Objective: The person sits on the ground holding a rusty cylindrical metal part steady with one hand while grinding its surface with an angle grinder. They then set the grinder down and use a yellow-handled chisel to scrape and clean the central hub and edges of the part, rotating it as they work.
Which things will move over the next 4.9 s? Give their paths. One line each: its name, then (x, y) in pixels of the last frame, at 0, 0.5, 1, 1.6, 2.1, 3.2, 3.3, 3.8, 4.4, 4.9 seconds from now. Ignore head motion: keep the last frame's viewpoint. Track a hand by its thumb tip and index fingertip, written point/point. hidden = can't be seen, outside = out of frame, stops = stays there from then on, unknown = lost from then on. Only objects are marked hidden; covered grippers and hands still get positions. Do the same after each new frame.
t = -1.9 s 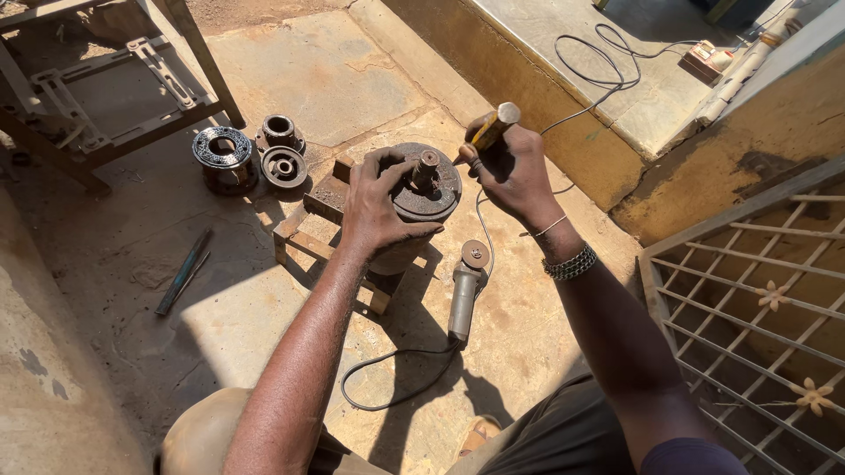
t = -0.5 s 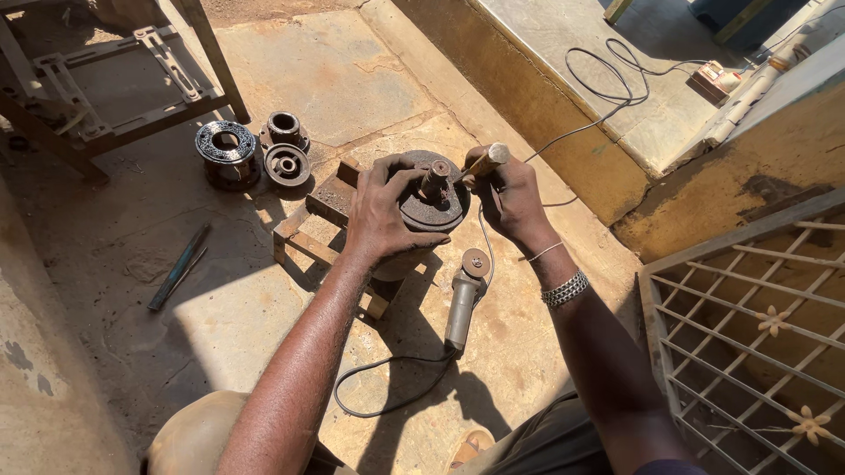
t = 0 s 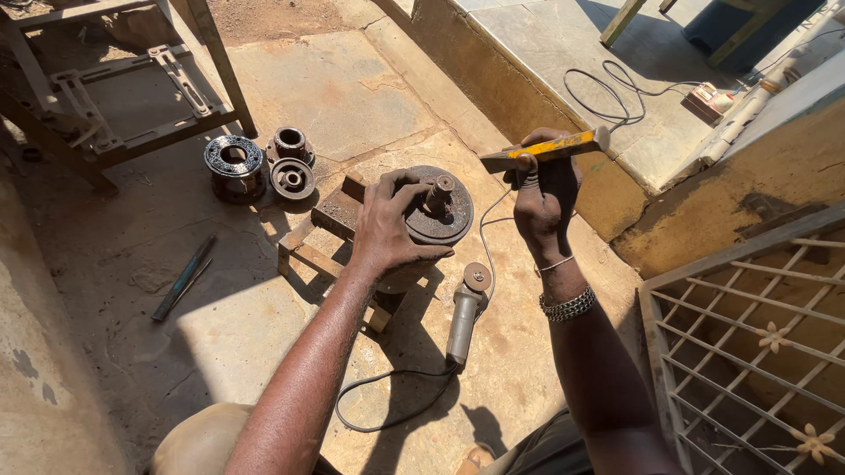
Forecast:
yellow-handled chisel: (543, 152) (534, 147) (508, 170) (524, 176) (505, 178) (507, 176) (508, 157) (497, 161) (489, 156) (507, 146)
left hand: (444, 251)/(427, 188) (446, 255)/(427, 190) (444, 255)/(428, 190) (444, 252)/(427, 189) (444, 253)/(428, 191) (445, 253)/(425, 190) (443, 251)/(425, 188) (445, 253)/(426, 192) (447, 250)/(416, 170) (450, 249)/(407, 159)
right hand: (499, 154)/(501, 148) (501, 156)/(503, 159) (486, 170)/(493, 181) (498, 165)/(503, 177) (491, 165)/(503, 183) (511, 154)/(510, 167) (484, 158)/(489, 169) (479, 160)/(487, 169) (465, 156)/(466, 162) (496, 132)/(488, 137)

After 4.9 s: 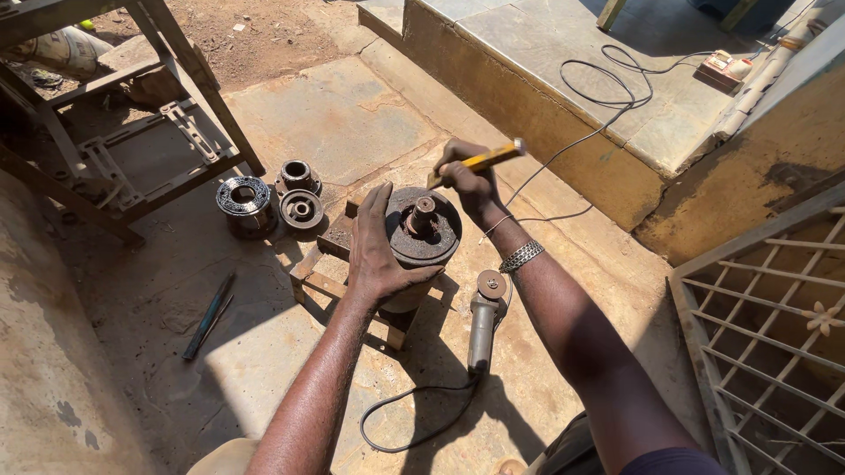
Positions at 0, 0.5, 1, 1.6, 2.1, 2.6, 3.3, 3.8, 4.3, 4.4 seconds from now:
yellow-handled chisel: (477, 162) (496, 143) (463, 158) (488, 160) (493, 145) (470, 147) (492, 156) (506, 160) (475, 189) (507, 197)
right hand: (463, 150)/(457, 156) (449, 153)/(443, 152) (430, 172)/(437, 180) (477, 156)/(483, 139) (468, 150)/(471, 140) (446, 159)/(460, 154) (465, 155)/(474, 151) (466, 175)/(475, 165) (453, 206)/(464, 200) (459, 203)/(464, 199)

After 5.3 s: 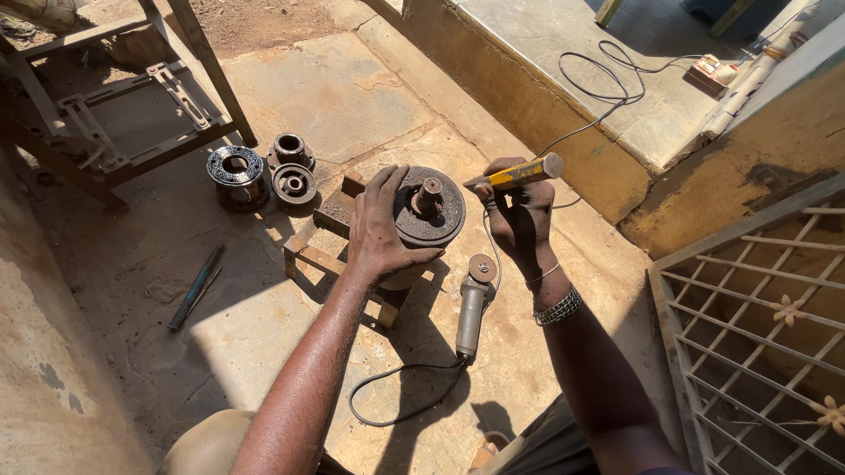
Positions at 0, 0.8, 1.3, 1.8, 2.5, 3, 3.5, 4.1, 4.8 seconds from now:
yellow-handled chisel: (511, 175) (567, 232) (575, 238) (565, 246) (545, 245) (556, 206) (530, 126) (513, 129) (500, 138)
rusty metal cylinder with shaft: (416, 230) (433, 216) (441, 204) (440, 208) (441, 207) (437, 208) (426, 207) stops
left hand: (438, 252)/(400, 166) (477, 185)/(434, 158) (477, 139)/(454, 130) (464, 144)/(436, 136) (454, 159)/(445, 142) (422, 152)/(428, 148) (417, 147)/(414, 138) stops
right hand: (466, 182)/(478, 176) (551, 236)/(543, 238) (560, 243)/(554, 248) (543, 254)/(540, 249) (533, 246)/(526, 245) (555, 203)/(551, 198) (497, 127)/(509, 120) (485, 130)/(496, 123) (481, 153)/(490, 146)

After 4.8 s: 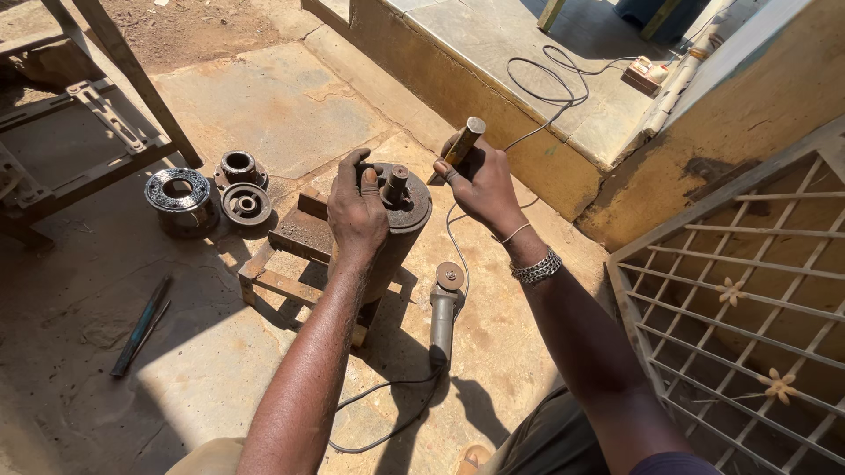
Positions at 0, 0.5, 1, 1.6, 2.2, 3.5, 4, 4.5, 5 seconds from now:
yellow-handled chisel: (457, 150) (445, 164) (494, 150) (483, 152) (487, 148) (435, 176) (468, 192) (445, 189) (478, 175)
left hand: (370, 168)/(365, 152) (369, 169)/(362, 149) (370, 172)/(363, 150) (369, 176)/(363, 150) (367, 177)/(358, 150) (362, 175)/(348, 150) stops
right hand: (439, 166)/(447, 159) (437, 166)/(445, 154) (439, 162)/(447, 148) (461, 160)/(464, 154) (442, 162)/(448, 147) (418, 204)/(425, 188) (447, 199)/(446, 186) (435, 194)/(444, 184) (455, 173)/(465, 163)

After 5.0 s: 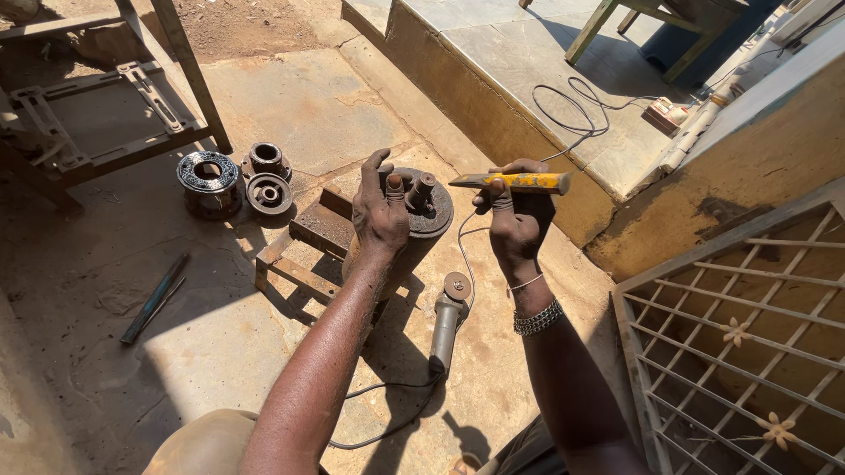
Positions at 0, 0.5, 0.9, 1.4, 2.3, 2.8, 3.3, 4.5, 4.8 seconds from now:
yellow-handled chisel: (508, 182) (523, 171) (471, 180) (503, 175) (460, 183) (510, 189) (452, 194) (463, 201) (473, 196)
left hand: (396, 172)/(384, 151) (400, 172)/(386, 147) (400, 173)/(384, 150) (400, 174)/(383, 150) (402, 171)/(384, 148) (376, 178)/(370, 148) (374, 180)/(339, 147) (376, 179)/(345, 141) (374, 180)/(346, 145)
right hand: (488, 177)/(497, 170) (491, 174)/(500, 163) (467, 184)/(473, 177) (474, 175)/(484, 166) (446, 184)/(455, 177) (515, 182)/(496, 178) (433, 196)/(440, 191) (439, 203)/(448, 198) (448, 198)/(457, 193)

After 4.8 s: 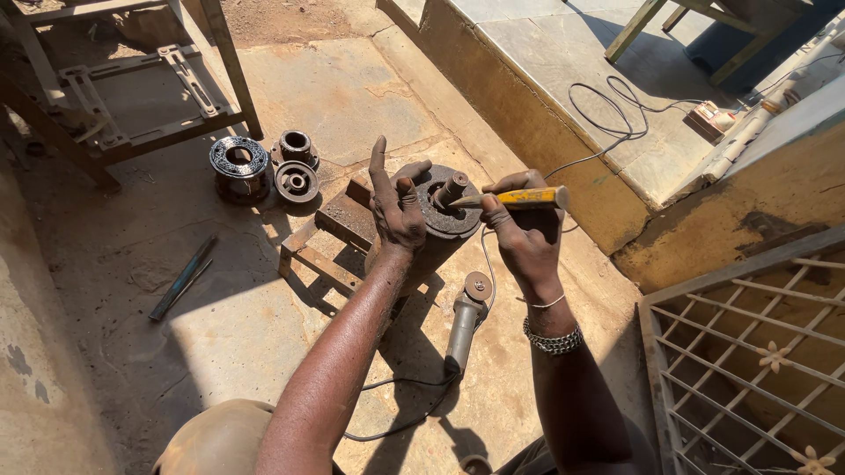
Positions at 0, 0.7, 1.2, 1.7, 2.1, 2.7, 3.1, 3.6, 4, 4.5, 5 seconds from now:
yellow-handled chisel: (508, 199) (490, 206) (524, 203) (485, 182) (492, 196) (495, 190) (527, 253) (544, 270) (541, 271) (485, 256) hidden
rusty metal cylinder with shaft: (432, 231) (433, 231) (431, 232) (429, 232) (427, 232) (428, 231) (436, 230) (447, 231) (447, 235) (456, 235) (451, 241)
left hand: (406, 177)/(379, 138) (407, 176)/(380, 138) (406, 179)/(380, 139) (401, 181)/(366, 139) (403, 180)/(367, 138) (400, 180)/(363, 140) (409, 174)/(413, 156) (437, 176)/(432, 164) (437, 175)/(429, 170) (492, 215)/(429, 173) (538, 293)/(488, 256)
right hand: (481, 200)/(492, 195) (464, 203)/(477, 194) (483, 199)/(493, 190) (457, 186)/(463, 179) (444, 197)/(454, 193) (437, 194)/(445, 181) (503, 261)/(508, 248) (555, 267)/(536, 258) (534, 264)/(527, 251) (441, 262)/(457, 248) (449, 268)/(449, 248)

